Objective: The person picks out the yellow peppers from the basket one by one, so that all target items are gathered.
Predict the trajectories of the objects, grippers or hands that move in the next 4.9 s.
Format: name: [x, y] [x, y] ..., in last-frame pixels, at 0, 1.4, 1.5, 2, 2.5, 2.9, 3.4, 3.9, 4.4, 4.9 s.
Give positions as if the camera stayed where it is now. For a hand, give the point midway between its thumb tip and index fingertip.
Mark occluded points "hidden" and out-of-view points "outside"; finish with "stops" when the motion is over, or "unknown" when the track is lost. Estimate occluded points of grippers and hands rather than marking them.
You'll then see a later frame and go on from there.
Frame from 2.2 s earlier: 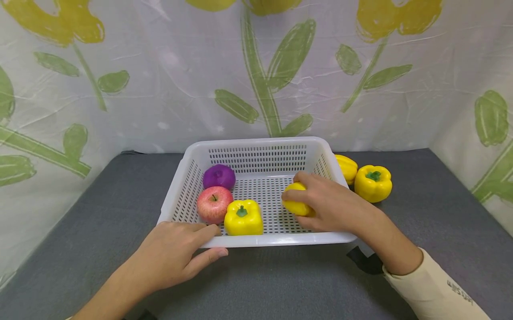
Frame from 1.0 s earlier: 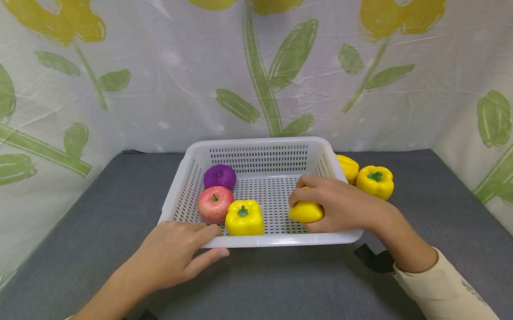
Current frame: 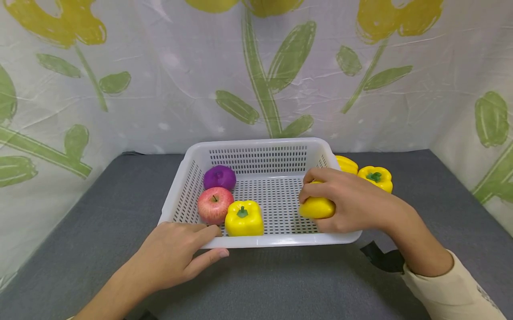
yellow bell pepper: [318, 202] [341, 201] [343, 199] [357, 192] [368, 185] [371, 183] [369, 184] [366, 187] [364, 189] [364, 191]
right hand: [306, 214] [326, 214] [328, 213] [337, 205] [347, 197] [354, 193] [352, 196] [347, 200] [344, 202] [343, 204]

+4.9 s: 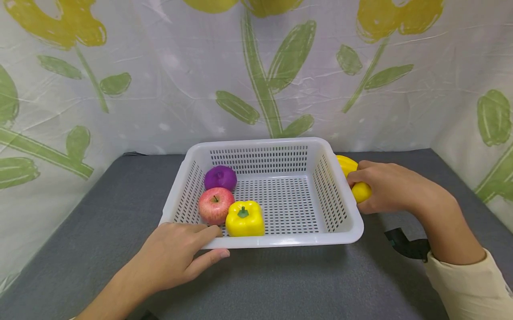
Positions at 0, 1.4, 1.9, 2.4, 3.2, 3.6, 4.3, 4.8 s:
yellow bell pepper: [365, 190] [365, 200] [365, 203] [365, 204] [363, 200] [363, 197] [369, 206] [369, 206]
right hand: [344, 204] [332, 210] [327, 212] [326, 211] [332, 211] [337, 201] [350, 187] [344, 186]

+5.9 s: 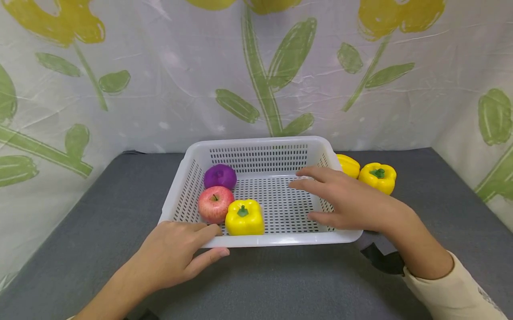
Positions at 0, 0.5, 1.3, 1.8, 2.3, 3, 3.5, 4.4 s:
yellow bell pepper: [244, 219] [244, 219] [244, 219] [254, 218] [280, 217] [278, 218] [287, 219] [301, 214]
right hand: [295, 202] [274, 212] [271, 211] [274, 212] [270, 218] [277, 223] [277, 223] [286, 222]

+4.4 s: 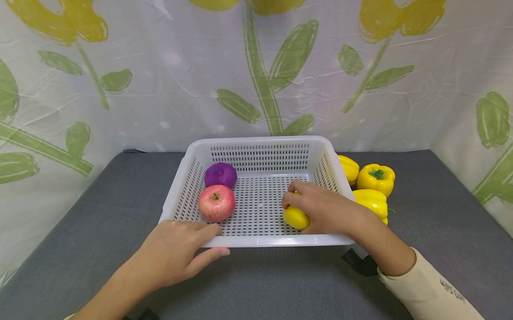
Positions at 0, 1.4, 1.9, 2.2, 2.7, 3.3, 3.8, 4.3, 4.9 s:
yellow bell pepper: [301, 213] [301, 205] [310, 201] [318, 195] [340, 188] [376, 178] [413, 180] [420, 191] [418, 195]
right hand: [286, 222] [288, 210] [297, 206] [304, 201] [325, 193] [358, 184] [391, 179] [399, 188] [395, 190]

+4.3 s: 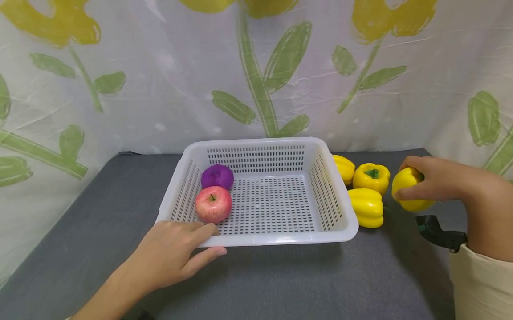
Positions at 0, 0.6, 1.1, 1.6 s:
yellow bell pepper: [414, 189] [412, 193] [410, 197] [407, 199]
right hand: [393, 186] [389, 189] [385, 192] [383, 193]

